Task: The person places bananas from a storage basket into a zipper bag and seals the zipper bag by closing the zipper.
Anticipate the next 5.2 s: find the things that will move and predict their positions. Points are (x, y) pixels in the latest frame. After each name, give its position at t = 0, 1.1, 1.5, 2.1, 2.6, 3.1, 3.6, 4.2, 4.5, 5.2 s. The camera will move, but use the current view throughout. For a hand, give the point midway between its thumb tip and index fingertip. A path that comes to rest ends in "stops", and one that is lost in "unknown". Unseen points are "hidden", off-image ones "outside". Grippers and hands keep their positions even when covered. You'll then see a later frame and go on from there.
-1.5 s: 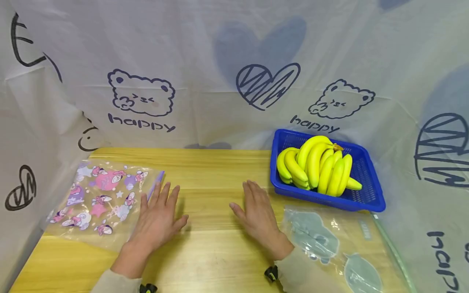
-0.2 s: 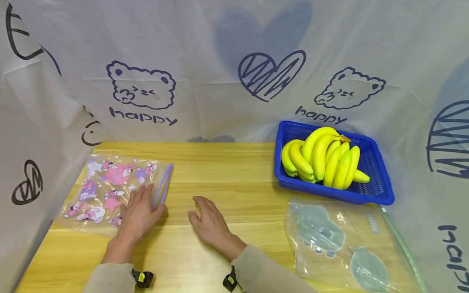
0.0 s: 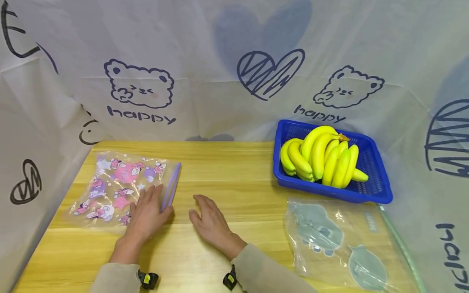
clear zipper bag with pink cartoon print: (125, 190) (167, 188) (167, 190) (167, 191) (170, 191) (181, 189) (198, 184) (207, 185) (213, 199) (215, 190)
left hand: (169, 193) (207, 198) (204, 201) (204, 196) (207, 193) (211, 186) (207, 170) (190, 166) (188, 163) (187, 156)
right hand: (194, 199) (211, 189) (208, 192) (210, 193) (212, 189) (224, 181) (232, 163) (230, 163) (241, 168) (232, 172)

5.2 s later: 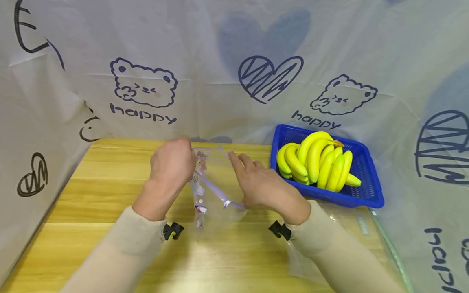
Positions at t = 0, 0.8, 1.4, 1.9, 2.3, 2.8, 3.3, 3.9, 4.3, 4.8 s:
yellow banana bunch: (335, 169) (335, 169) (335, 169) (335, 169) (335, 169) (335, 169) (335, 168) (344, 160) (338, 154) (338, 155)
left hand: (188, 154) (195, 168) (193, 171) (193, 170) (200, 170) (192, 170) (192, 170) (188, 173) stops
right hand: (231, 172) (238, 158) (238, 158) (241, 162) (254, 161) (316, 161) (330, 176) (342, 158) (334, 160) (335, 163)

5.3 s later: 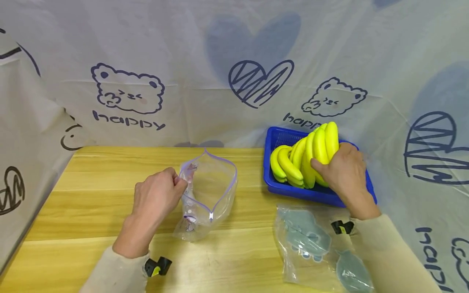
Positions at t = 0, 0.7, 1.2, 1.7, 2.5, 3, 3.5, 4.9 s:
clear zipper bag with pink cartoon print: (207, 194) (208, 197) (200, 203) (202, 203) (194, 180) (213, 184) (210, 191) (212, 197)
yellow banana bunch: (323, 151) (242, 168) (223, 195) (229, 198) (222, 180) (215, 172) (211, 177) (214, 205)
left hand: (176, 185) (187, 182) (191, 182) (199, 184) (212, 200) (202, 190) (200, 188) (174, 180)
right hand: (321, 158) (245, 170) (229, 195) (226, 191) (221, 172) (218, 180) (212, 182) (237, 165)

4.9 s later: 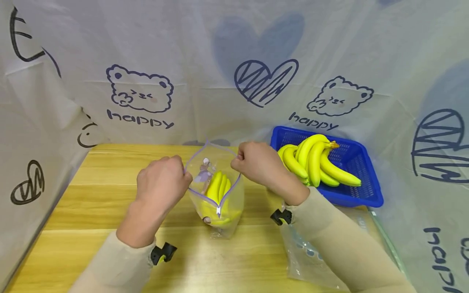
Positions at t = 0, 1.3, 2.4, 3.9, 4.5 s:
yellow banana bunch: (313, 156) (313, 156) (313, 156) (313, 158) (319, 166)
left hand: (181, 175) (183, 174) (198, 173) (203, 175) (202, 174)
right hand: (241, 162) (248, 168) (275, 153) (310, 152) (311, 161)

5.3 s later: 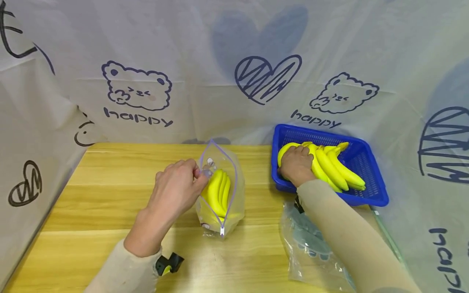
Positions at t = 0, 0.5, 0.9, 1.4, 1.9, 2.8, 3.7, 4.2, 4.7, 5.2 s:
clear zipper bag with pink cartoon print: (220, 191) (220, 191) (219, 191) (219, 191) (219, 192) (218, 192) (222, 191) (223, 200) (223, 197) (228, 201)
yellow banana bunch: (327, 169) (327, 169) (327, 169) (327, 169) (327, 172) (319, 158) (280, 153) (241, 173) (232, 191) (238, 191)
left hand: (201, 177) (201, 177) (200, 177) (200, 177) (198, 178) (198, 177) (202, 176) (204, 178) (207, 177) (211, 179)
right hand: (283, 160) (287, 158) (294, 153) (290, 159) (313, 165) (313, 154) (283, 155) (251, 174) (244, 192) (230, 184)

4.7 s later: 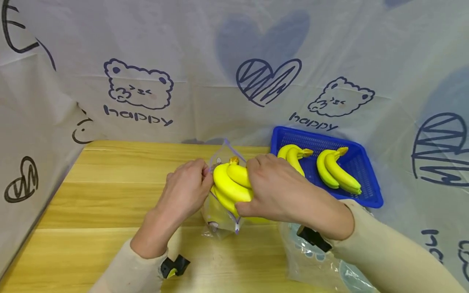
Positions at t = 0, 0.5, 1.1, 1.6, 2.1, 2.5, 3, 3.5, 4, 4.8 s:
clear zipper bag with pink cartoon print: (224, 195) (229, 200) (227, 198) (225, 198) (221, 193) (221, 188) (223, 188) (221, 185) (213, 185) (223, 181)
yellow banana bunch: (218, 212) (218, 212) (218, 212) (218, 212) (218, 212) (218, 212) (221, 215) (224, 218) (209, 215) (224, 205)
yellow banana bunch: (237, 187) (241, 188) (236, 189) (229, 190) (221, 182) (220, 182) (222, 178) (221, 180) (213, 178) (223, 174)
left hand: (208, 176) (212, 178) (205, 175) (210, 178) (200, 173) (197, 171) (201, 164) (205, 158) (196, 162) (190, 140)
right hand: (245, 190) (230, 183) (223, 180) (222, 172) (225, 184) (223, 192) (247, 168) (229, 159) (224, 198) (258, 179)

